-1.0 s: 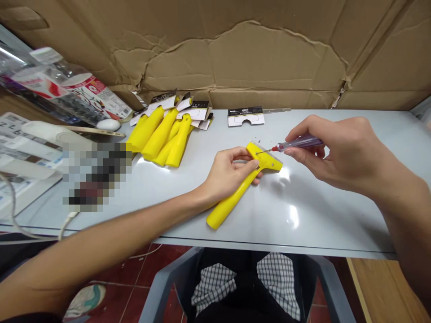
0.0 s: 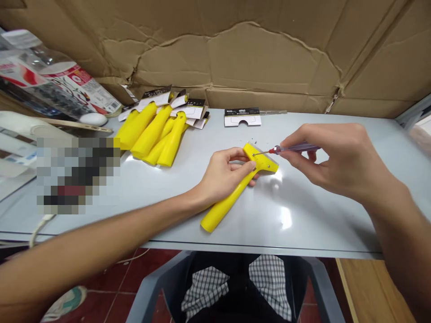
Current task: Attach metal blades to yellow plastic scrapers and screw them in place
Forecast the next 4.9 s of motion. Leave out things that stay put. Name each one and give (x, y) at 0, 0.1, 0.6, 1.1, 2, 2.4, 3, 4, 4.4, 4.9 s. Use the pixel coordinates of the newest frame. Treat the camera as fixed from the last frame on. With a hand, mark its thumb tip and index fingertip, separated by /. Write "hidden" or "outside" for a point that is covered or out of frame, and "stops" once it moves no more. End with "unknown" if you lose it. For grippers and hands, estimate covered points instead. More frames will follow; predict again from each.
yellow plastic scraper: (240, 188) (240, 187) (240, 187) (241, 188) (240, 188) (240, 185) (234, 166) (254, 167) (256, 169) (256, 165)
purple and red screwdriver: (288, 149) (285, 150) (285, 151) (285, 152) (290, 157) (293, 138) (293, 150) (265, 145) stops
left hand: (259, 162)/(257, 162) (259, 162)/(257, 161) (260, 162)/(257, 162) (260, 162)/(257, 163) (260, 163)/(256, 164) (257, 160)/(254, 159) (240, 139)/(240, 138) (247, 144)/(239, 136) (248, 146)/(239, 138) (248, 143)/(235, 132)
right hand: (286, 151)/(283, 158) (287, 152)/(283, 161) (284, 151)/(284, 154) (287, 160)/(284, 157) (288, 161)/(285, 158) (298, 146)/(290, 142) (295, 146)/(292, 146) (261, 158)/(270, 166) (264, 156)/(270, 166) (252, 168)/(264, 171)

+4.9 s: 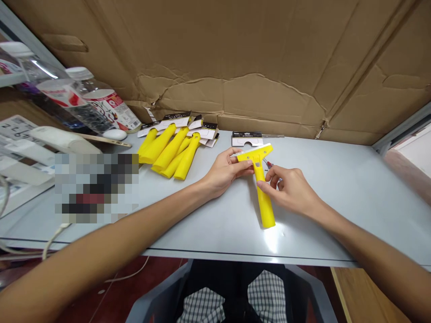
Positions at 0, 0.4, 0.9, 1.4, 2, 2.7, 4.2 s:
yellow plastic scraper: (261, 181) (261, 181) (260, 181) (260, 181) (270, 173) (266, 176) (294, 152)
black and white cardboard sleeve: (247, 139) (247, 139) (247, 139) (247, 139) (247, 139) (243, 137) (257, 155)
left hand: (255, 162)/(243, 152) (257, 161)/(246, 152) (258, 163)/(244, 144) (255, 159)/(251, 152) (238, 153)/(232, 138) (238, 148)/(232, 128) (250, 171)/(251, 154)
right hand: (257, 184)/(267, 186) (258, 187)/(262, 187) (255, 191)/(252, 187) (257, 186)/(252, 176) (268, 170)/(262, 161) (266, 174)/(261, 166) (295, 149)/(296, 144)

